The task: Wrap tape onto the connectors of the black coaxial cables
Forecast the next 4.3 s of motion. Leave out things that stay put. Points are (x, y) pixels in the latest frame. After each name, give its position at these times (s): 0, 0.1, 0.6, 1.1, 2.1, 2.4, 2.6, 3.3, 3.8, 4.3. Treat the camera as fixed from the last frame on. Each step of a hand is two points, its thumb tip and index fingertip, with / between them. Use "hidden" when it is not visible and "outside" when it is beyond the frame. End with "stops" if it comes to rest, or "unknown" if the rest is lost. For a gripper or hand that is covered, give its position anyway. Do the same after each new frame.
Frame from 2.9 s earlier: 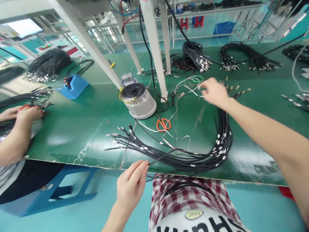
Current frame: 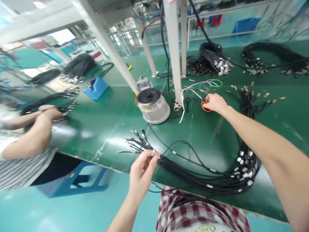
bundle of black coaxial cables: (229, 183) (229, 183) (229, 183) (229, 183) (257, 209) (261, 211) (263, 209) (255, 216) (251, 218) (254, 210)
black coaxial cable: (184, 142) (182, 147) outside (181, 154) (213, 181) stops
black coaxial cable: hidden hidden hidden hidden (190, 226) (196, 225) (192, 223) (186, 224) (184, 230) (185, 228)
left hand: (157, 159)/(158, 158) (155, 159)/(160, 160) (174, 192)/(176, 181) (139, 219)/(144, 219) (159, 208)/(164, 210) (171, 223)/outside (166, 204)/(166, 214) (161, 183)/(162, 177) (165, 197)/(176, 196) (166, 189)/(175, 194)
right hand: (204, 106)/(205, 102) (201, 106)/(201, 102) (179, 176)/(181, 175) (184, 116)/(182, 122) (206, 190)/(199, 177) (191, 190)/(189, 176) (174, 172)/(175, 170) (172, 175)/(172, 173) (171, 174)/(170, 177) (161, 192)/(167, 190)

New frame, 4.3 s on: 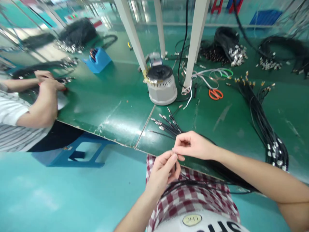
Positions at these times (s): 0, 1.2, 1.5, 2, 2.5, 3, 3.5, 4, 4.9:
black coaxial cable: (193, 182) (184, 180) (193, 175) (190, 175) (190, 175) (194, 178) (193, 177) stops
piece of yellow tape: hidden (169, 129) (186, 158) (183, 159) (185, 159) (181, 161) (180, 160) (180, 158) (177, 155)
left hand: (176, 154)/(183, 159) (166, 152)/(172, 153) (180, 159)/(179, 156) (180, 160)/(178, 162) (176, 161)/(170, 147) (182, 166)/(180, 148) (182, 167)/(180, 148) (182, 166)/(181, 148) (181, 162)/(176, 161)
right hand: (173, 153)/(177, 154) (166, 125)/(170, 130) (181, 150)/(189, 161) (186, 149)/(182, 156) (185, 159)/(185, 158) (180, 160)/(182, 161) (180, 160)/(183, 160) (180, 159)/(183, 160) (180, 157)/(180, 157)

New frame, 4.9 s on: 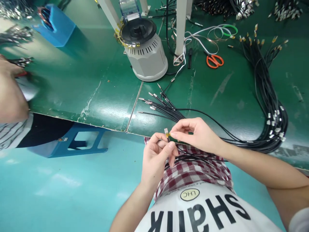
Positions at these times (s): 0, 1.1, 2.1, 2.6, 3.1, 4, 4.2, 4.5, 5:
orange-handled scissors: (214, 61) (214, 61) (214, 61) (214, 61) (214, 61) (214, 61) (214, 61) (210, 57) (215, 86)
bundle of black coaxial cables: (258, 146) (258, 146) (262, 141) (270, 140) (276, 145) (273, 148) stops
black coaxial cable: hidden hidden hidden hidden (173, 158) (171, 161) (169, 155) (178, 150) (188, 155)
left hand: (173, 142)/(168, 141) (172, 143)/(168, 144) (155, 147)/(159, 151) (153, 139)/(150, 149) (150, 134)/(151, 136) (159, 138)/(168, 140) (164, 134)/(171, 137) (168, 130)/(176, 132) (184, 135)/(192, 136)
right hand: (171, 137)/(171, 137) (168, 139)/(169, 139) (167, 119)/(169, 117) (160, 116)/(162, 118) (156, 114)/(158, 116) (156, 132)/(156, 132) (160, 129)/(159, 132) (210, 61)/(209, 62) (217, 94)/(213, 89)

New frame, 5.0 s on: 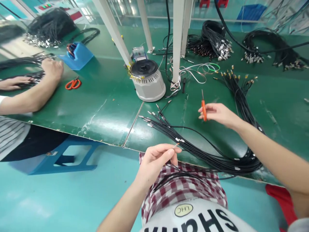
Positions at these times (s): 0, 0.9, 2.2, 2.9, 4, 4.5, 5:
orange-handled scissors: (204, 108) (221, 160) (218, 166) (216, 167) (214, 167) (206, 112) hidden
black coaxial cable: (176, 168) (192, 154) (184, 149) (184, 149) (183, 149) (182, 161) (145, 184)
left hand: (174, 150)/(181, 152) (192, 170)/(196, 171) (192, 168)/(197, 167) (190, 172)/(196, 172) (190, 174)/(195, 173) (155, 160)/(158, 157) (142, 153)/(146, 158)
right hand: (203, 116)/(200, 112) (213, 169)/(223, 162) (215, 167)/(228, 164) (213, 173)/(227, 164) (210, 172)/(226, 165) (206, 113)/(206, 113) (134, 68)/(139, 81)

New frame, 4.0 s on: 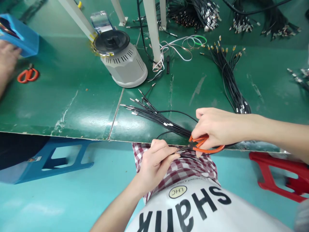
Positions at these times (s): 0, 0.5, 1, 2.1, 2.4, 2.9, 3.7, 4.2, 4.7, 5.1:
orange-handled scissors: (200, 146) (192, 92) hidden (193, 92) stops
black coaxial cable: (167, 132) (165, 144) (125, 174) (158, 154) (154, 154) (151, 159) (147, 163) stops
piece of yellow tape: hidden hidden (93, 51) (147, 145) (149, 133) (145, 142) (141, 144) stops
left hand: (175, 156)/(180, 154) (135, 148)/(135, 144) (117, 143)/(124, 147) (148, 145)/(147, 144) (144, 142)/(145, 145) (142, 142)/(143, 144) (144, 147)/(141, 140) (145, 148)/(141, 137) stops
right hand: (195, 151)/(211, 142) (191, 92)/(192, 92) (89, 37)/(102, 56) (135, 135)/(155, 148) (144, 128)/(150, 138) (144, 141)/(144, 143) (142, 144)/(145, 144) stops

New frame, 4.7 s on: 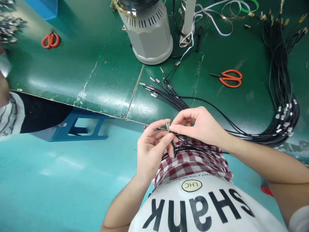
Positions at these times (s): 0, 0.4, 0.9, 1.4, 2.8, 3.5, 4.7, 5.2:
left hand: (174, 134)/(169, 123) (173, 133)/(169, 122) (166, 127)/(168, 122) (168, 127)/(170, 122) (173, 132)/(168, 134) (173, 132)/(173, 137) unknown

